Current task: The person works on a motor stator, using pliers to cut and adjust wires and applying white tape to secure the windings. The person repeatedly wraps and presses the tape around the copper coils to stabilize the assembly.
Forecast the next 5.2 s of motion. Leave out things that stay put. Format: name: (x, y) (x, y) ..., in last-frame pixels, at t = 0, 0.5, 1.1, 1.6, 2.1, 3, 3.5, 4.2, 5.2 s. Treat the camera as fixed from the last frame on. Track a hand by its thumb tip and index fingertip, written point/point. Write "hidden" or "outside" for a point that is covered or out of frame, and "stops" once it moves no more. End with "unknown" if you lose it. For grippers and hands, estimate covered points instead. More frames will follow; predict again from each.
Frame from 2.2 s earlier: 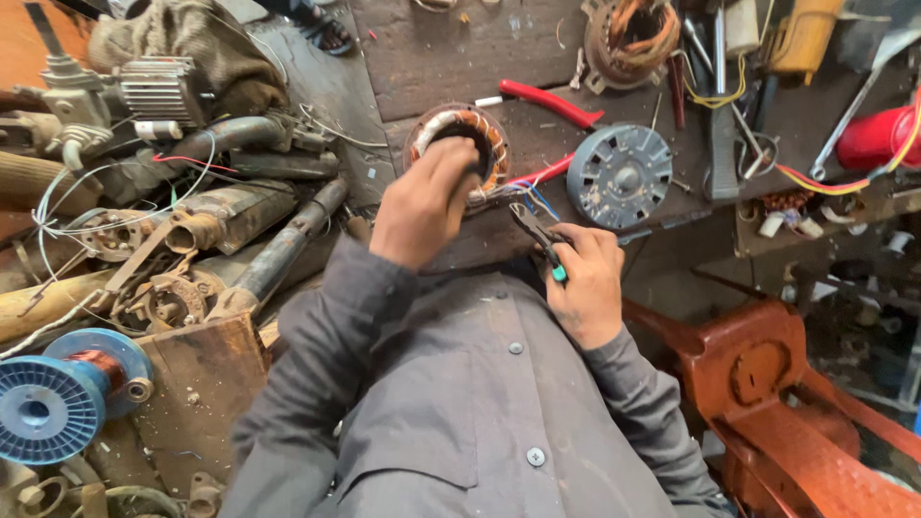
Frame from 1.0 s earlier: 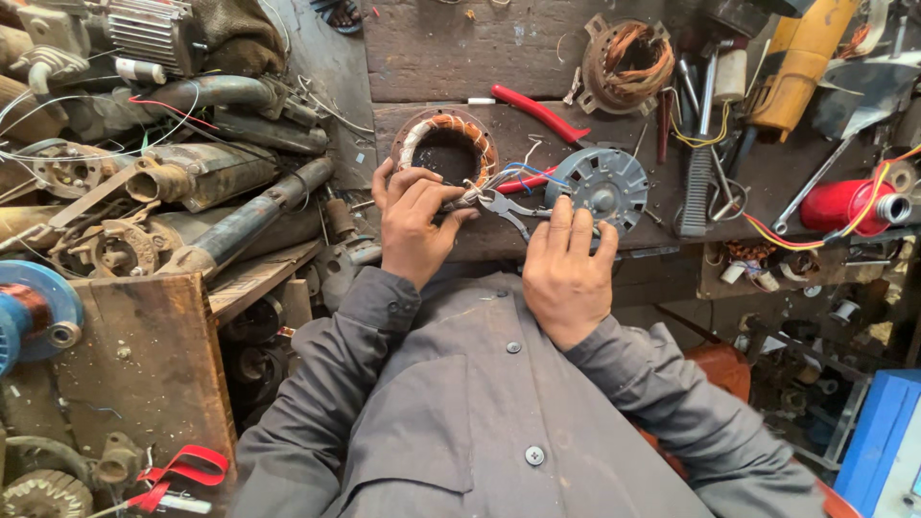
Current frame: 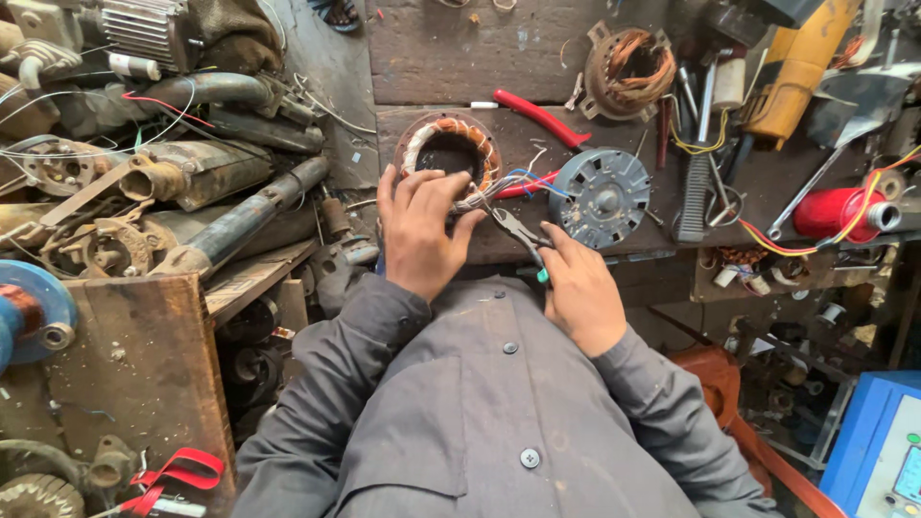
pliers with a green grip: (527, 240) (532, 254) (549, 224) (525, 191) (521, 181) (521, 181) (521, 181) hidden hidden
left hand: (478, 213)/(465, 179) (482, 217)/(479, 191) (478, 204)/(471, 190) (467, 195)/(466, 185) (456, 213)/(464, 188) (455, 193)/(456, 183) (447, 201)/(471, 171) (461, 226)/(464, 178) (454, 226)/(468, 176)
right hand: (556, 282)/(543, 250) (531, 309)/(509, 272) (541, 288)/(552, 255) (498, 260)/(532, 233) (473, 196)/(482, 182) (481, 251)/(478, 233) (476, 207)/(484, 205) (480, 219)/(489, 223) (481, 211)/(488, 201)

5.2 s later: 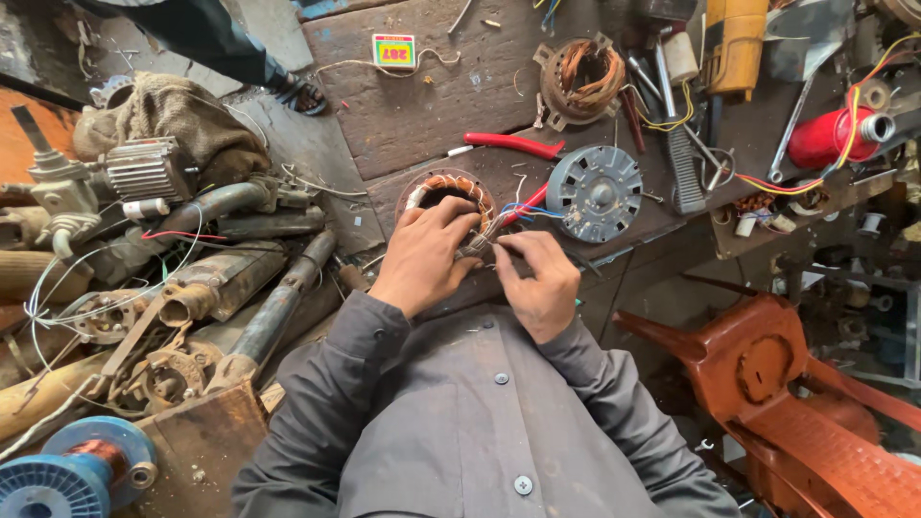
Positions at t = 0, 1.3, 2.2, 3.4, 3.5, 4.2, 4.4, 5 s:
copper-wound motor stator with lead wires: (446, 210) (443, 208) (470, 270) (460, 270) (462, 263) stops
pliers with a green grip: hidden (548, 265) (691, 380) (603, 403) (662, 486) (629, 392) (607, 390) (574, 359)
left hand: (479, 268)/(479, 218) (473, 253)/(458, 235) (514, 293)/(498, 287) (507, 287)/(491, 288) (513, 286)/(492, 285) (507, 281)/(490, 281) (506, 283)/(494, 284) (500, 278)/(489, 281)
right hand: (501, 248)/(504, 238) (548, 281)/(560, 275) (601, 292)/(572, 274) (586, 304)/(572, 301) (636, 353)/(626, 358) (581, 265)/(576, 248) (582, 269)/(573, 253) (574, 263)/(563, 243)

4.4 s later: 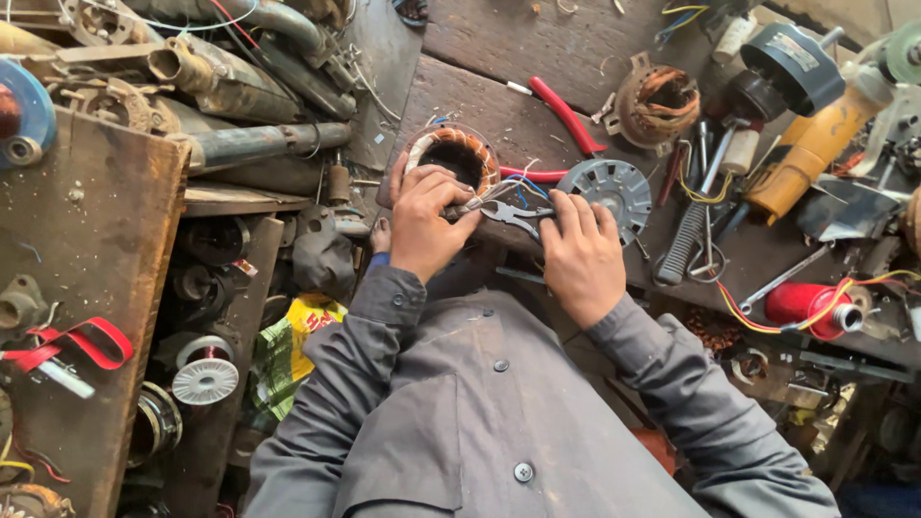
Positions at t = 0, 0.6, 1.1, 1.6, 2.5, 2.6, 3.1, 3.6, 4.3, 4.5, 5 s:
pliers with a green grip: (520, 217) (514, 211) (510, 186) (519, 200) (514, 193) (511, 190) (515, 201) (509, 192) (515, 206) stops
right hand: (549, 240)/(550, 222) (546, 231)/(548, 209) (559, 179)/(558, 169) (562, 211)/(562, 192) (556, 196)/(560, 187) (559, 186)/(562, 173) (552, 213)/(557, 196) (554, 195)/(558, 188) (550, 227)/(559, 216) (548, 227)/(556, 214) (547, 228)/(554, 207)

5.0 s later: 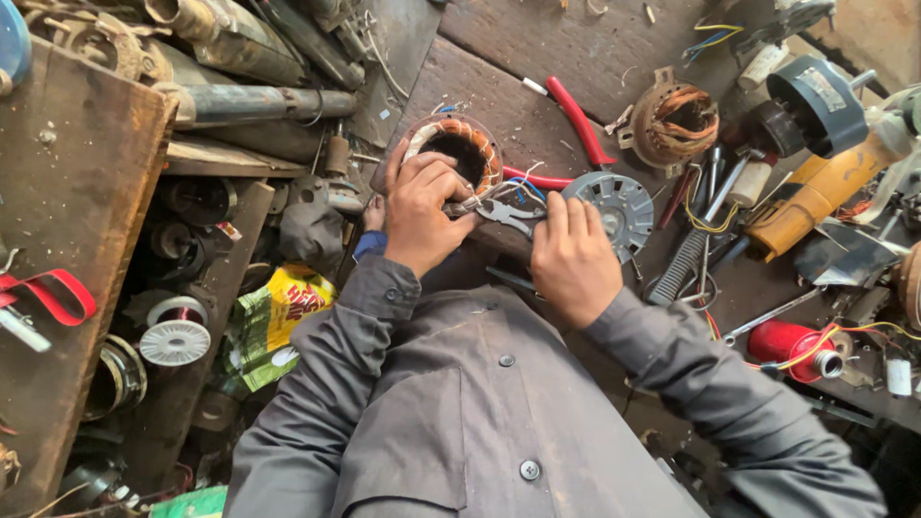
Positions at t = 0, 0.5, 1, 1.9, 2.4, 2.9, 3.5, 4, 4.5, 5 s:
pliers with a green grip: (515, 217) (500, 244) (597, 159) (545, 117) stops
left hand: (475, 211)/(463, 203) (484, 213)/(462, 199) (469, 191)/(457, 190) (444, 219)/(461, 196) (454, 205)/(450, 198) (421, 205)/(424, 172) (417, 219)/(419, 201) (456, 155)/(462, 141) (407, 211)/(414, 189) (401, 200)/(411, 179)
right hand: (543, 244)/(554, 224) (550, 234)/(538, 220) (599, 218)/(611, 190) (478, 255)/(483, 247) (463, 260)/(467, 251) (483, 224)/(488, 185) (481, 203)/(488, 182) (500, 228)/(514, 208) (434, 213)/(445, 196) (402, 237)/(421, 228)

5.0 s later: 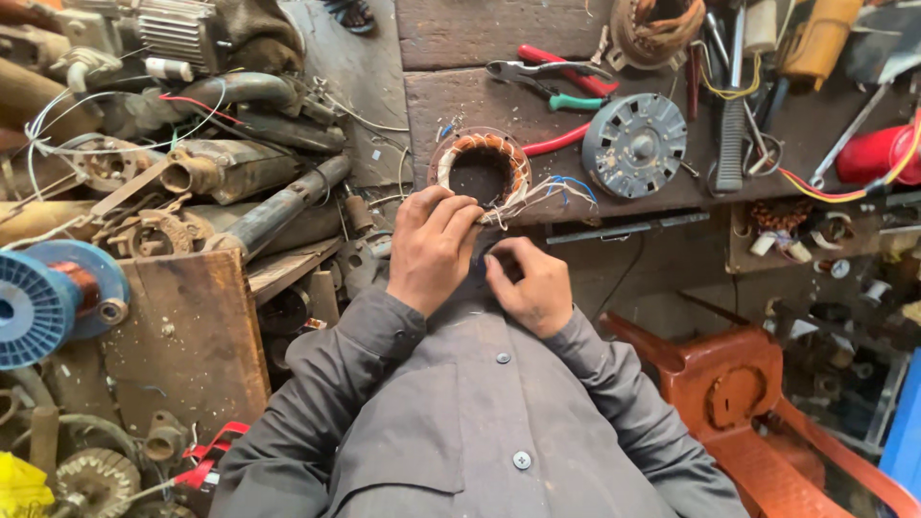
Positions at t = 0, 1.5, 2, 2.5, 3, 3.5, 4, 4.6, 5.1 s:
pliers with a green grip: (541, 81) (537, 82) (519, 255) (509, 241) (565, 245) (535, 60) (535, 68) stops
left hand: (474, 229)/(477, 209) (461, 253)/(465, 241) (456, 257)/(462, 249) (472, 259)/(478, 251) (447, 264)/(437, 251) (490, 232)/(448, 203) (504, 237)/(478, 238) (386, 257)/(389, 251) (505, 234)/(516, 226)
right hand: (487, 259)/(499, 243) (552, 101)/(564, 87) (550, 288)/(531, 281) (535, 278)/(518, 273) (580, 285)/(542, 273) (542, 99)/(548, 65) (532, 232)/(523, 204) (570, 248)/(568, 234) (574, 277)/(576, 264)

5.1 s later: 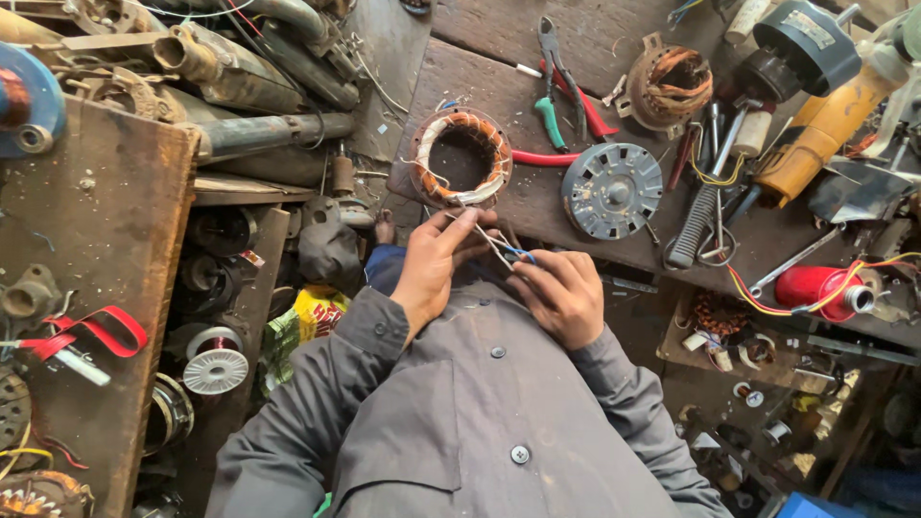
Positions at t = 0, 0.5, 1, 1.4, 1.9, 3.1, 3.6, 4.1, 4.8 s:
copper-wound motor stator with lead wires: (460, 157) (459, 160) (457, 156) (466, 155) (460, 176) (463, 146) (463, 149) (463, 149) (469, 143)
left hand: (467, 217)/(481, 214) (417, 239)/(420, 233) (438, 256)/(435, 243) (402, 224)/(415, 223) (405, 222)/(414, 218) (450, 194)/(452, 173) (474, 238)/(466, 211) (471, 238)/(466, 218) (435, 189)/(425, 176)
right hand: (514, 279)/(520, 265) (493, 277)/(498, 255) (450, 268)/(443, 252) (492, 241)/(476, 235) (481, 242)/(466, 237) (491, 207)/(508, 190) (498, 220)/(505, 211) (556, 199)/(561, 176) (473, 197)/(478, 178)

